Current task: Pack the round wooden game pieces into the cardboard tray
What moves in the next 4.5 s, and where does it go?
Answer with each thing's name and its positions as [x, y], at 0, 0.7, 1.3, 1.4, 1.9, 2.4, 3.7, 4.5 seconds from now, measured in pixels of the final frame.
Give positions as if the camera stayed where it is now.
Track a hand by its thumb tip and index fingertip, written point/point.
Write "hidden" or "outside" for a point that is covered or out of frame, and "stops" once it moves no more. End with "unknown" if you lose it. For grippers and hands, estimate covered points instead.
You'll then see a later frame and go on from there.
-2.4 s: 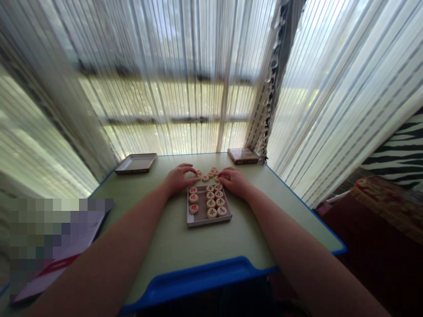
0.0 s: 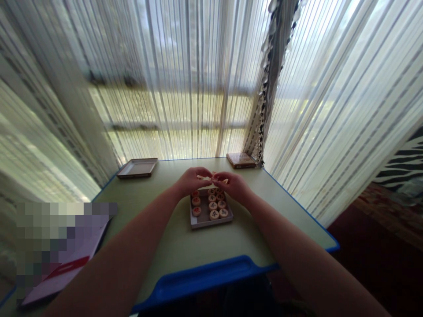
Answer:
left hand: [214, 181]/[213, 177] [196, 177]/[195, 176] [197, 179]/[195, 176] [196, 179]/[196, 176] [202, 176]/[203, 178] [197, 171]/[203, 176] unknown
right hand: [215, 181]/[214, 177] [229, 178]/[228, 175] [233, 179]/[233, 177] [236, 183]/[236, 182] [232, 176]/[229, 173] [231, 178]/[226, 177] [232, 176]/[228, 174] [231, 179]/[232, 177]

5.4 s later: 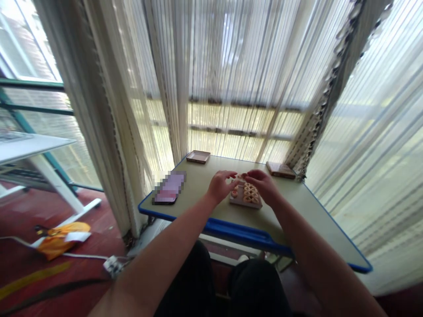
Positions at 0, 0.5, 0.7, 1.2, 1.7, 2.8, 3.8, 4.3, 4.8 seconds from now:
round wooden piece with red character: [236, 178] [238, 179] [237, 182] [237, 188] [236, 190] stops
round wooden piece with red character: hidden hidden hidden hidden hidden [241, 177] [245, 176] [245, 172] [251, 171]
left hand: [240, 181]/[240, 174] [239, 182]/[239, 177] [237, 184]/[238, 179] [236, 189]/[234, 175] [235, 200]/[234, 180] [243, 168]/[243, 168] [247, 178]/[245, 175] [248, 170]/[246, 170] [256, 177]/[257, 170]
right hand: [247, 178]/[248, 175] [242, 182]/[242, 177] [239, 185]/[238, 179] [242, 189]/[242, 187] [235, 193]/[235, 191] [267, 178]/[266, 176] [262, 180]/[261, 178] [263, 174]/[262, 173] [256, 173]/[254, 172]

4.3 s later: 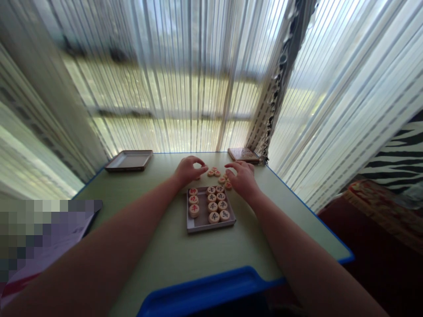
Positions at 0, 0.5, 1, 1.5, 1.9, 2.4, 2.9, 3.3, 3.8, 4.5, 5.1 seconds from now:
round wooden piece with red character: [204, 170] [211, 171] [171, 211] [187, 218] [190, 229] [191, 228] [193, 223] stops
left hand: [208, 168]/[205, 166] [219, 180]/[218, 166] [180, 212]/[176, 201] [190, 228]/[188, 213] [196, 233]/[193, 218] [193, 226]/[189, 220] [195, 224]/[192, 218] [195, 225]/[192, 220] [191, 226]/[194, 225] [173, 221]/[184, 211] [196, 170]/[195, 167]
right hand: [227, 170]/[225, 167] [218, 173]/[216, 170] [219, 186]/[213, 178] [217, 237]/[210, 220] [201, 229]/[196, 219] [201, 237]/[193, 222] [201, 237]/[196, 222] [201, 235]/[195, 224] [198, 237]/[194, 227] [205, 233]/[198, 214] [222, 184]/[216, 173]

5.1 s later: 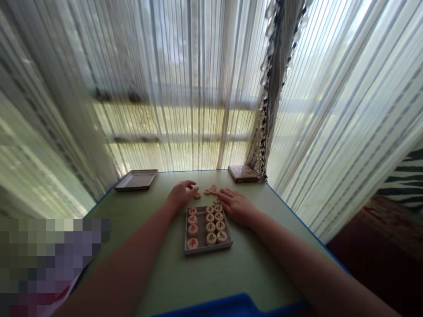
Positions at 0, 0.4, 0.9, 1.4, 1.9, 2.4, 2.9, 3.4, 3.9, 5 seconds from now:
round wooden piece with red horse character: hidden hidden hidden [231, 193] [224, 193] [218, 191] [217, 191] [219, 194] [218, 194] [219, 197]
left hand: [197, 188]/[196, 185] [199, 191]/[199, 188] [199, 193]/[200, 186] [199, 194]/[199, 189] [199, 194]/[199, 188] [198, 195]/[197, 187] [198, 194]/[198, 188] [194, 193]/[196, 187] [194, 193]/[196, 187] [189, 194]/[195, 186]
right hand: [221, 202]/[216, 192] [221, 194]/[217, 187] [216, 188]/[216, 187] [229, 196]/[231, 191] [226, 193]/[222, 190] [219, 189]/[215, 188] [220, 189]/[216, 189] [220, 194]/[218, 193] [219, 194]/[218, 194] [219, 198]/[218, 196]

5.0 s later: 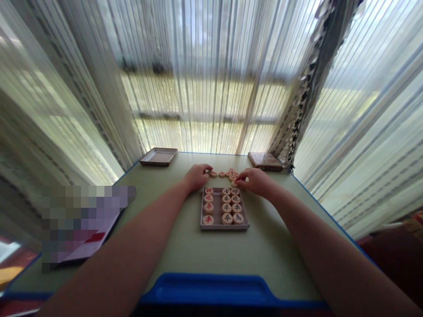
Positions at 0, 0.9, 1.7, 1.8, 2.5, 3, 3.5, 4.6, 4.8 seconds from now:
round wooden piece with red horse character: [236, 182] [239, 177] [227, 213] [220, 224] [210, 221] [207, 215] [206, 217] [206, 219] [206, 221]
left hand: [205, 175]/[212, 169] [197, 173]/[203, 166] [203, 212]/[210, 204] [207, 220]/[211, 213] [210, 230]/[211, 214] [206, 225]/[209, 215] [192, 223]/[204, 211] [190, 225]/[205, 216] [190, 225]/[205, 215]
right hand: [236, 182]/[235, 182] [236, 184]/[238, 180] [227, 231]/[228, 221] [221, 233]/[224, 226] [211, 228]/[214, 217] [209, 226]/[211, 215] stops

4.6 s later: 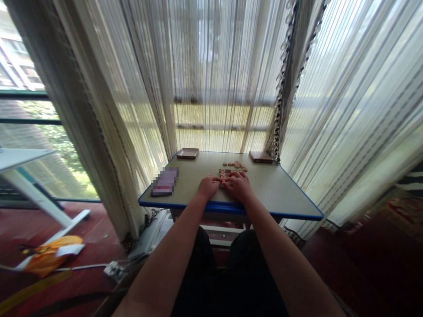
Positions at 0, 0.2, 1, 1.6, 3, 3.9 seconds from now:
round wooden game piece: hidden hidden [243, 165] [243, 166] [234, 162] [228, 163]
left hand: [215, 183]/[222, 181] [215, 183]/[222, 180] [223, 157]/[225, 156] [232, 161]/[232, 160] [228, 164]/[232, 162] [227, 162]/[226, 160]
right hand: [224, 183]/[225, 181] [224, 183]/[225, 180] [248, 161]/[247, 159] [243, 166]/[244, 165] [233, 159]/[237, 163] [229, 161]/[227, 164]

